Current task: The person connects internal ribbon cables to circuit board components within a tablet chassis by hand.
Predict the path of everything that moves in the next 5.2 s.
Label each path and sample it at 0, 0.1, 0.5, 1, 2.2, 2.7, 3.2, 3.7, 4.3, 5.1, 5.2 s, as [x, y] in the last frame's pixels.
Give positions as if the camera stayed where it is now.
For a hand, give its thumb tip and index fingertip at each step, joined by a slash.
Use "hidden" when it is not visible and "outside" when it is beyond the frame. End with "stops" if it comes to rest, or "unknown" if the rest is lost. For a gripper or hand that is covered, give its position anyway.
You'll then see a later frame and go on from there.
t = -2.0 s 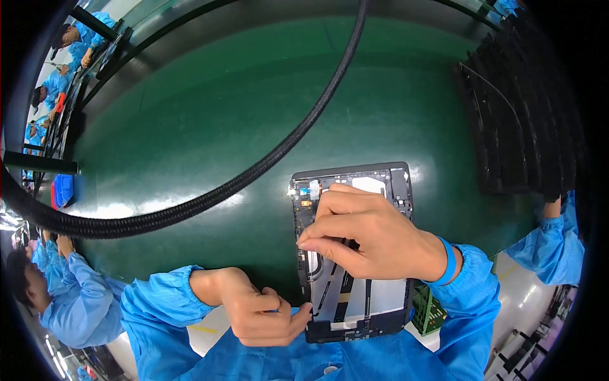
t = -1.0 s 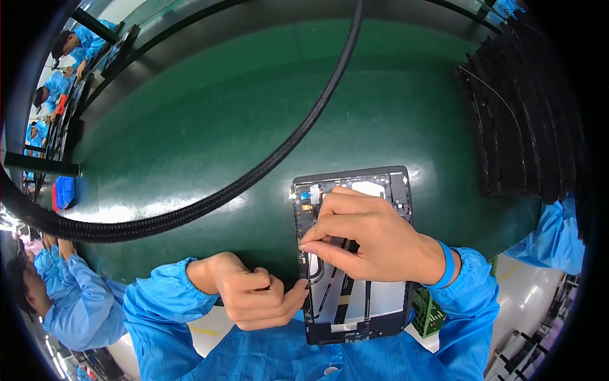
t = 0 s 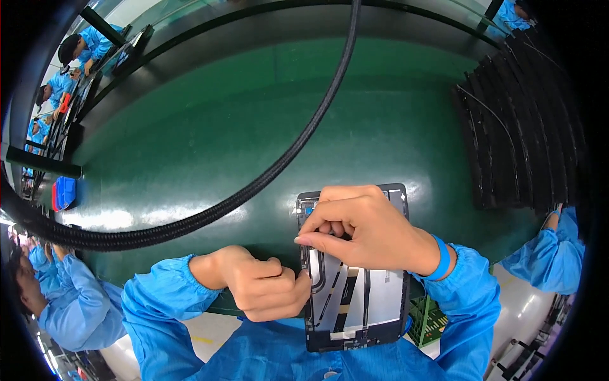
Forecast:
open tablet chassis on black foam tray: [354, 270] [354, 268] [354, 265] [357, 265] [317, 280] [211, 97] [137, 74] [131, 94] stops
open tablet chassis on black foam tray: hidden hidden hidden hidden hidden hidden hidden [304, 242] [314, 277] [323, 257] [323, 257]
left hand: [294, 285]/[299, 276] [294, 278]/[299, 269] [288, 264]/[290, 255] [287, 279]/[288, 267] [288, 356]/[327, 363] [230, 159]/[269, 123] [182, 126]/[193, 87] [225, 203]/[231, 154] [261, 251]/[273, 180] [278, 249]/[292, 174] [278, 249]/[292, 173]
right hand: [307, 242]/[311, 236] [307, 241]/[310, 236] [301, 236]/[316, 231] [304, 234]/[321, 230] [373, 276]/[364, 268] unknown

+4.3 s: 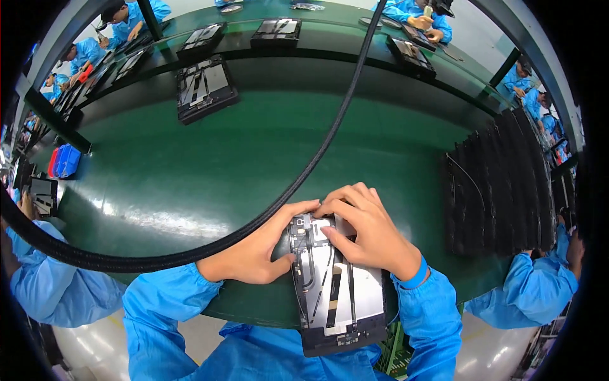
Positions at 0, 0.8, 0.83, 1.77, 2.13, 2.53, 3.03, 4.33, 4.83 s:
open tablet chassis on black foam tray: [339, 282] [348, 266] stops
left hand: [289, 260]/[316, 201] [303, 261]/[329, 200] [304, 261]/[329, 199] [301, 282]/[322, 259] [312, 285]/[308, 273] [311, 279]/[319, 266] [351, 311]/[375, 286] [357, 285]/[365, 265] [359, 281]/[360, 265]
right hand: [331, 228]/[326, 215] [339, 234]/[343, 229] [339, 234]/[343, 230] [352, 254]/[356, 250] [351, 258]/[355, 255] [365, 244]/[371, 241] [383, 241]/[389, 236] [360, 227]/[358, 218] [358, 227]/[358, 218]

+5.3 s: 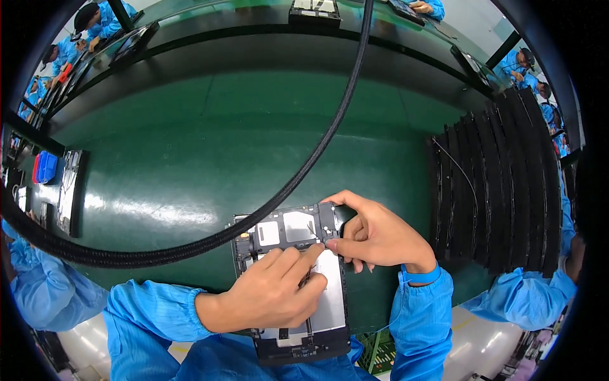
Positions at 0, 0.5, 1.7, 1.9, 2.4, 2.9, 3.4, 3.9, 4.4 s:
left hand: [308, 292]/[303, 281] [302, 283]/[307, 266] [219, 291]/[226, 297] [220, 293]/[228, 298] [244, 326]/[240, 318] [242, 322]/[235, 315] [233, 313]/[233, 306] [226, 302]/[221, 299] [229, 313]/[224, 307]
right hand: [328, 249]/[322, 207] [328, 246]/[330, 212] [270, 293]/[264, 295] [271, 294]/[265, 296] [280, 289]/[269, 280] [269, 269]/[257, 264] [263, 292]/[253, 292] [254, 277]/[250, 276] [258, 282]/[255, 280]

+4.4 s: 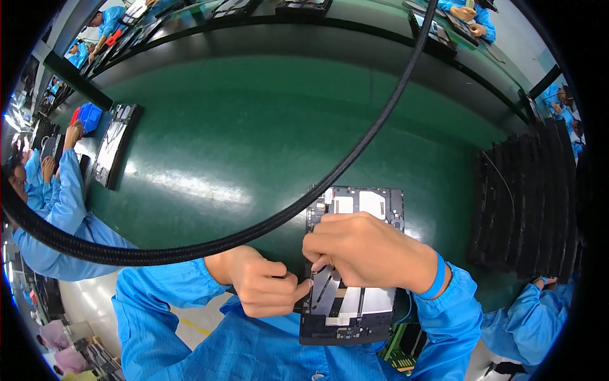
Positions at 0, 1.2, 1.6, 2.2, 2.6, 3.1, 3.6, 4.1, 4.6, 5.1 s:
open tablet chassis on black foam tray: [352, 265] [354, 264] [355, 264] [353, 267] [353, 263] [353, 263] [350, 264] [371, 178] [300, 41] [284, 43]
open tablet chassis on black foam tray: hidden hidden hidden hidden hidden hidden hidden hidden [568, 184] [405, 251]
left hand: [288, 291]/[283, 285] [288, 286]/[286, 276] [288, 282]/[285, 275] [286, 277]/[285, 269] [290, 262]/[285, 256] [284, 238]/[281, 229] [288, 255]/[291, 245] [320, 264]/[355, 254] [287, 83]/[304, 70] [305, 237]/[321, 221]
right hand: [329, 262]/[329, 259] [324, 253]/[330, 245] [322, 251]/[329, 245] [317, 236]/[323, 231] [319, 228]/[323, 223] [327, 221]/[328, 216] [329, 225]/[326, 213] unknown

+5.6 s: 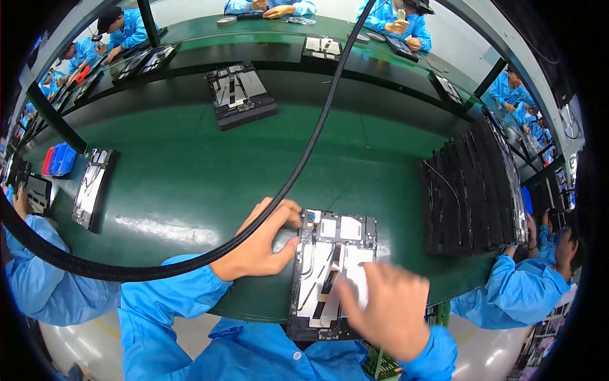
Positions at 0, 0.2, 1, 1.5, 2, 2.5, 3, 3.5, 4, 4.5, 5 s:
open tablet chassis on black foam tray: [333, 274] [342, 276] [343, 267] [344, 260] [348, 256] [352, 252] [361, 249] [366, 249] stops
left hand: [290, 243]/[297, 225] [302, 246]/[321, 215] [302, 250]/[341, 211] [306, 248]/[339, 202] [306, 263]/[328, 245] [316, 260]/[313, 252] [336, 254]/[349, 249] [367, 276]/[390, 260] [362, 264]/[380, 249] [367, 268]/[379, 253] [369, 261]/[378, 248]
right hand: [340, 286]/[361, 267] [345, 228]/[339, 209] [344, 236]/[353, 234] [351, 243]/[364, 242] [353, 253]/[365, 252] [357, 248]/[364, 250] [376, 239]/[381, 238] [392, 235]/[400, 233] [393, 239]/[401, 237] [383, 223]/[390, 219] [374, 224]/[376, 217]

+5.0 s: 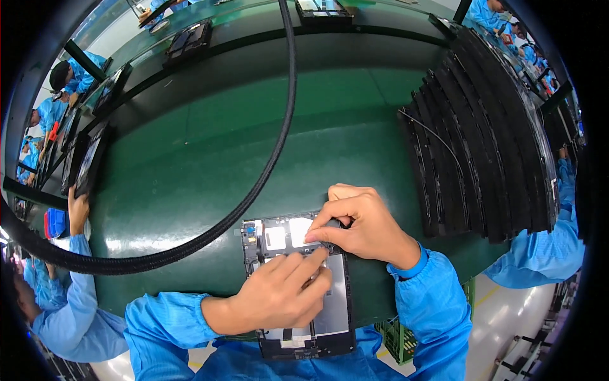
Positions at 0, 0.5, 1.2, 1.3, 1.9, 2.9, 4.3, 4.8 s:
open tablet chassis on black foam tray: [298, 286] [295, 283] [284, 291] [284, 291] [294, 287] stops
left hand: [313, 288]/[321, 271] [308, 289]/[315, 274] [232, 266]/[238, 258] [229, 280]/[237, 276] [253, 331]/[249, 328] [249, 331]/[251, 322] [224, 306]/[240, 299] [234, 299]/[238, 292]
right hand: [310, 237]/[311, 228] [334, 250]/[319, 208] [338, 239]/[330, 201] [335, 239]/[330, 204] [278, 306]/[268, 303] [296, 299]/[272, 291] [288, 276]/[270, 269] [263, 258]/[266, 256]

